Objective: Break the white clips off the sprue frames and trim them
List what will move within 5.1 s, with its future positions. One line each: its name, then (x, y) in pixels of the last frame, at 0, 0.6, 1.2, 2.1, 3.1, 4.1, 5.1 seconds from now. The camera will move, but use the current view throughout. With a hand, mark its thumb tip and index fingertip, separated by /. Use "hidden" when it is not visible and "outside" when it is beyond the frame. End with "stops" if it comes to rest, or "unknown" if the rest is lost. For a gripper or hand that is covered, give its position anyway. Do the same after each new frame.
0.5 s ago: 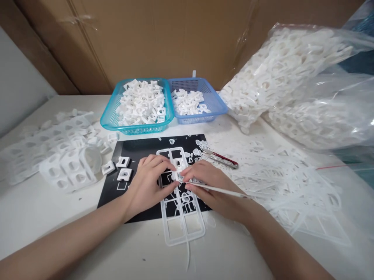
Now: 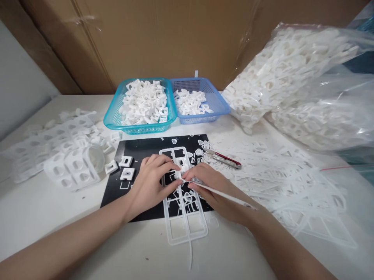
white plastic sprue frame with clips: (183, 196) (183, 196) (183, 195) (181, 196) (183, 195) (190, 212) (173, 202)
long white-handled craft knife: (221, 194) (237, 177) (212, 184) (190, 218) (222, 175) (235, 216) (234, 210)
left hand: (179, 178)/(181, 172) (179, 180)/(180, 172) (180, 179)/(180, 172) (178, 180)/(180, 173) (179, 180)/(179, 173) (191, 203)/(180, 200) (187, 192)/(191, 180)
right hand: (191, 183)/(186, 186) (204, 164)/(203, 170) (190, 176)/(190, 187) (195, 186)/(181, 191) (194, 172)/(191, 173) (198, 179)/(220, 185) (190, 188)/(188, 191)

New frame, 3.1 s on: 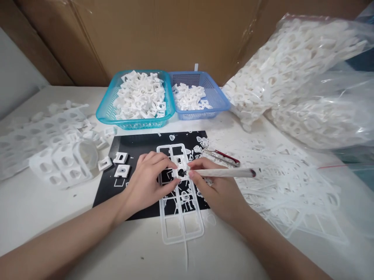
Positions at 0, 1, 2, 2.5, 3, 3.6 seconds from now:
white plastic sprue frame with clips: (180, 193) (188, 212) (170, 201) (170, 201) (172, 198) (175, 196)
long white-handled craft knife: (221, 173) (235, 217) (234, 210) (219, 225) (242, 212) (281, 197)
left hand: (177, 177)/(176, 170) (189, 202)/(177, 199) (184, 191)/(188, 178) (185, 191)/(193, 177) (183, 185)/(186, 173) (182, 184)/(185, 171)
right hand: (192, 170)/(189, 171) (197, 177)/(220, 184) (187, 187)/(185, 190) (187, 190)/(182, 196) (210, 169)/(197, 164) (213, 165)/(210, 166)

